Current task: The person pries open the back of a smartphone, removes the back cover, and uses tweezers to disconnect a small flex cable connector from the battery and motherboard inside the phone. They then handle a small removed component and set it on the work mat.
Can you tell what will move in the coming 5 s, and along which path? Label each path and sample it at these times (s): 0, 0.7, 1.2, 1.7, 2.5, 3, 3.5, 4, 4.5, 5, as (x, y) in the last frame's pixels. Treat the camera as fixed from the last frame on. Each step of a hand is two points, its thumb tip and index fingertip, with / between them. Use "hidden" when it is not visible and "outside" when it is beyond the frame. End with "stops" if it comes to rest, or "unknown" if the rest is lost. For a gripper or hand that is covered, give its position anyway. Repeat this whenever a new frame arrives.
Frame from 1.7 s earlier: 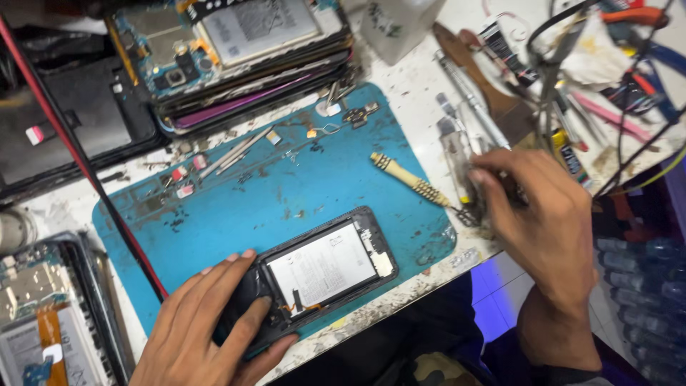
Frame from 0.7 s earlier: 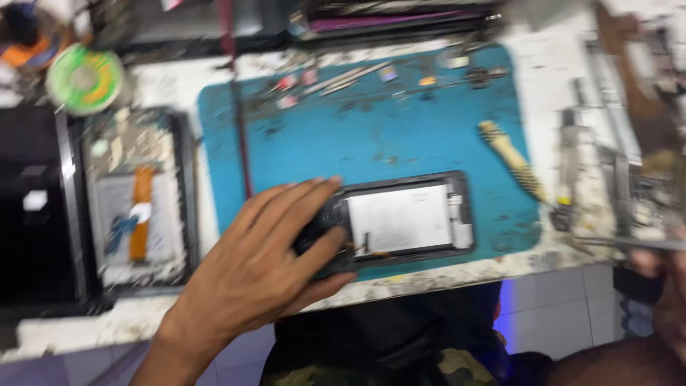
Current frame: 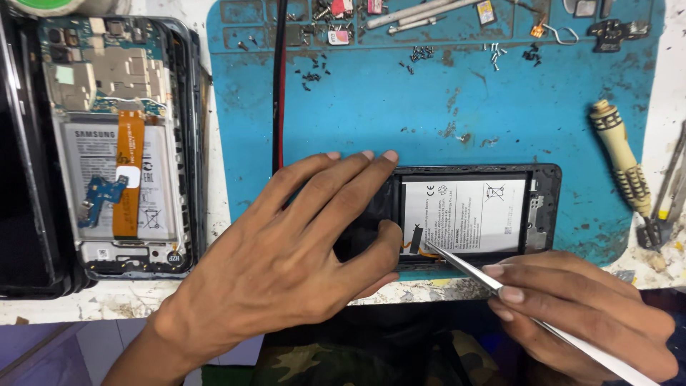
black phone back cover frame: (445, 218) (445, 218) (445, 218) (445, 218) (442, 219) (459, 222) (470, 251) (478, 288) (469, 310) (458, 327)
silver metal tweezers: (547, 323) (513, 308) (500, 303) (492, 298) (531, 302) (594, 318) (620, 182) (604, 134) stops
left hand: (384, 258)/(376, 231) (376, 247)/(380, 234) (378, 246)/(379, 234) (374, 245)/(378, 235) (394, 292)/(375, 221) (384, 286)/(384, 222) (373, 316)/(407, 307) (372, 346)/(408, 335) (339, 334)/(345, 316) (356, 336)/(363, 328)
right hand: (496, 303)/(506, 284) (484, 313)/(498, 297) (478, 319)/(487, 302) (461, 312)/(480, 292) (459, 300)/(483, 279) (549, 341)/(561, 309) (597, 226)/(591, 184) (570, 295)/(576, 263) (579, 308)/(570, 290) (473, 238)/(415, 217)

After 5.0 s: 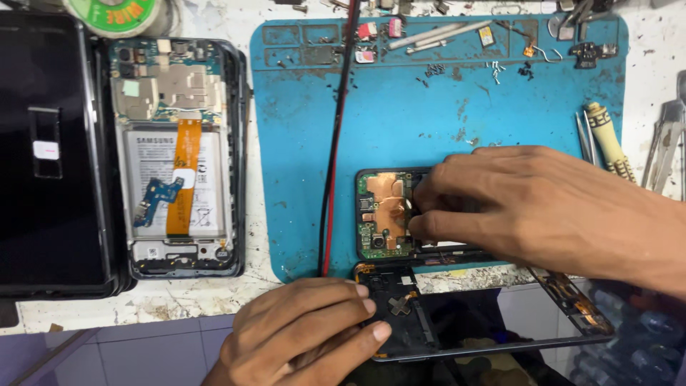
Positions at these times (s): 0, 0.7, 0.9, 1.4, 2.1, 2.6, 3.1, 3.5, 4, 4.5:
black phone back cover frame: (477, 313) (481, 291) (480, 285) (478, 280) (461, 284) (354, 239) (126, 347) hidden outside (94, 168)
left hand: (376, 335)/(386, 323) (378, 309)/(391, 300) (374, 303)/(388, 290) (370, 289)/(382, 279) (345, 330)/(350, 328) (293, 311)/(169, 255) (222, 385)/(180, 201) (77, 219)/outside (97, 180)/outside (161, 240)/(45, 201)
right hand: (476, 239)/(422, 221) (463, 215)/(408, 205) (469, 196)/(400, 190) (466, 190)/(443, 174) (517, 314)/(478, 203) (432, 250)/(383, 146) (261, 359)/(268, 212) (345, 339)/(352, 232) (504, 338)/(510, 298) (486, 299)/(555, 218)

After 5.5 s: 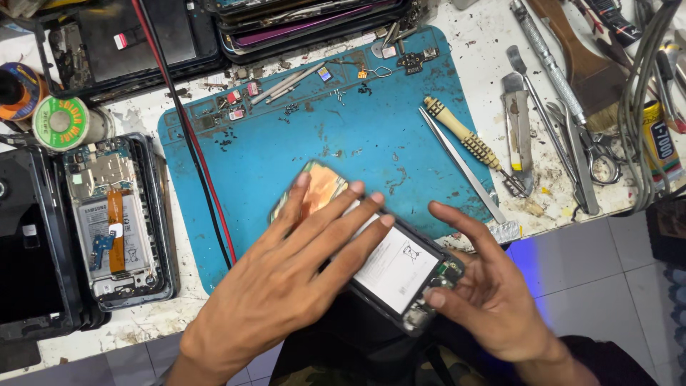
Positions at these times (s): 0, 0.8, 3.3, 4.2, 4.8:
opened smartphone with white battery: (367, 247) (345, 237) (355, 219) (348, 230) (344, 230)
silver metal tweezers: (462, 164) (462, 164) hidden (537, 210) (536, 263)
left hand: (345, 269)/(379, 218) (366, 330)/(377, 304) (389, 261)/(364, 193) (383, 280)/(354, 214) (392, 286)/(365, 215)
right hand: (427, 296)/(433, 209) (403, 324)/(439, 243) (556, 149)/(569, 134) (576, 220)/(579, 201) (549, 272)/(550, 244)

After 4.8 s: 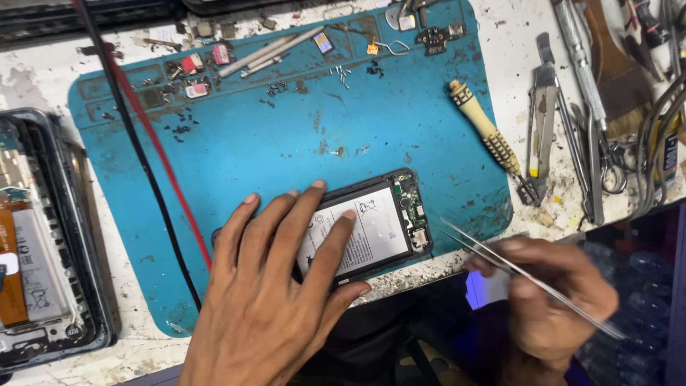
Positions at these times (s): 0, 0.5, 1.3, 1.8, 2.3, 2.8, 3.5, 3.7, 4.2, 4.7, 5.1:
opened smartphone with white battery: (324, 239) (324, 243) (323, 252) (323, 250) (321, 244) (372, 277) (345, 227) (339, 229) (328, 194) (331, 195) (333, 193)
silver metal tweezers: (533, 280) (494, 277) (517, 278) (445, 280) (436, 278) (500, 274) (451, 294) (550, 293) (492, 322) (452, 345) (444, 345)
left hand: (371, 294)/(344, 217) (407, 281)/(390, 217) (407, 289)/(393, 224) (402, 282)/(390, 221) (391, 274)/(375, 204) (404, 363)/(436, 302) (349, 342)/(351, 327) (322, 340)/(328, 320) (289, 306)/(290, 289) (335, 328)/(311, 276) (339, 320)/(318, 269)
right hand: (527, 277)/(525, 246) (457, 245)/(487, 243) (455, 243)/(477, 228) (412, 261)/(426, 254) (394, 285)/(406, 260) (467, 295)/(498, 284) (401, 331)/(438, 316) (533, 338)/(523, 299) (443, 309)/(445, 284) (393, 323)/(405, 301) (387, 329)/(391, 306)

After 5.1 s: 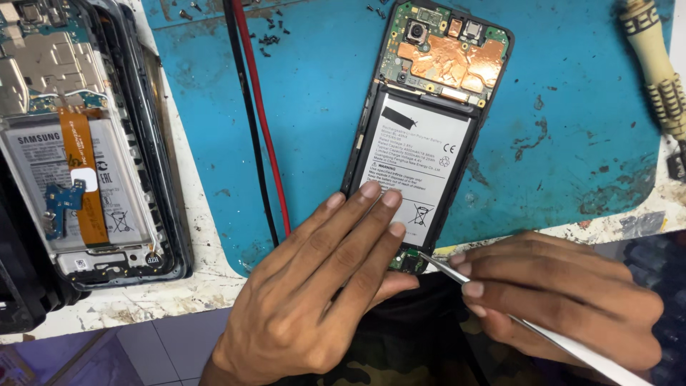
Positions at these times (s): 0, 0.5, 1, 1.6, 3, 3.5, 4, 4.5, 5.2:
opened smartphone with white battery: (423, 139) (425, 138) (425, 139) (424, 139) (426, 135) (427, 135) (426, 134) (435, 139) (446, 144)
silver metal tweezers: (541, 330) (503, 326) (477, 318) (476, 316) (503, 321) (505, 331) (511, 308) (523, 307) (569, 304)
left hand: (412, 284)/(396, 227) (413, 282)/(401, 226) (409, 282)/(400, 228) (408, 276)/(395, 252) (408, 298)/(402, 247) (397, 284)/(385, 232) (370, 266)/(342, 213) (408, 270)/(382, 234) (455, 284)/(419, 263)
right hand: (466, 301)/(475, 278) (458, 301)/(455, 286) (456, 292)/(442, 293) (457, 292)/(445, 292) (450, 306)/(473, 284) (446, 312)/(468, 292) (460, 288)/(474, 273) (486, 266)/(489, 262) (540, 276)/(556, 266)

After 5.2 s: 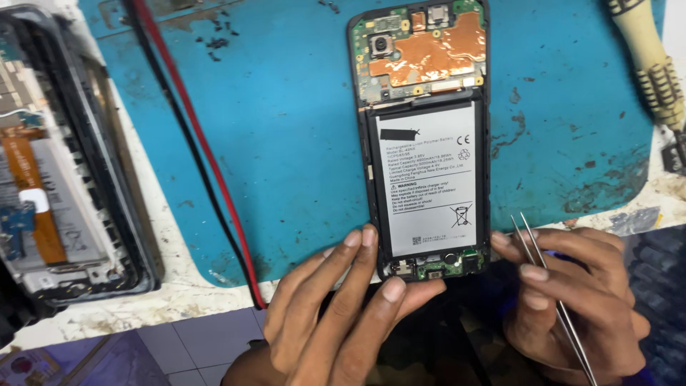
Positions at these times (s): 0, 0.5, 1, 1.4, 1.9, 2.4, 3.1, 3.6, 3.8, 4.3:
silver metal tweezers: (557, 306) (603, 333) (560, 344) (543, 338) (504, 330) (491, 324) (535, 342) (532, 345) (580, 337) (587, 335)
left hand: (438, 287)/(393, 270) (448, 291)/(410, 254) (459, 285)/(453, 235) (451, 284)/(455, 238) (448, 289)/(450, 241) (438, 287)/(446, 253) (448, 281)/(443, 256) (452, 286)/(437, 260) (470, 288)/(458, 259) (492, 279)/(467, 262)
right hand: (528, 276)/(545, 266) (546, 292)/(582, 273) (499, 322)/(526, 300) (486, 308)/(506, 296) (463, 308)/(480, 304) (455, 289)/(468, 307) (467, 302)/(491, 291) (474, 319)/(497, 307) (513, 292)/(541, 287) (529, 297)/(554, 285)

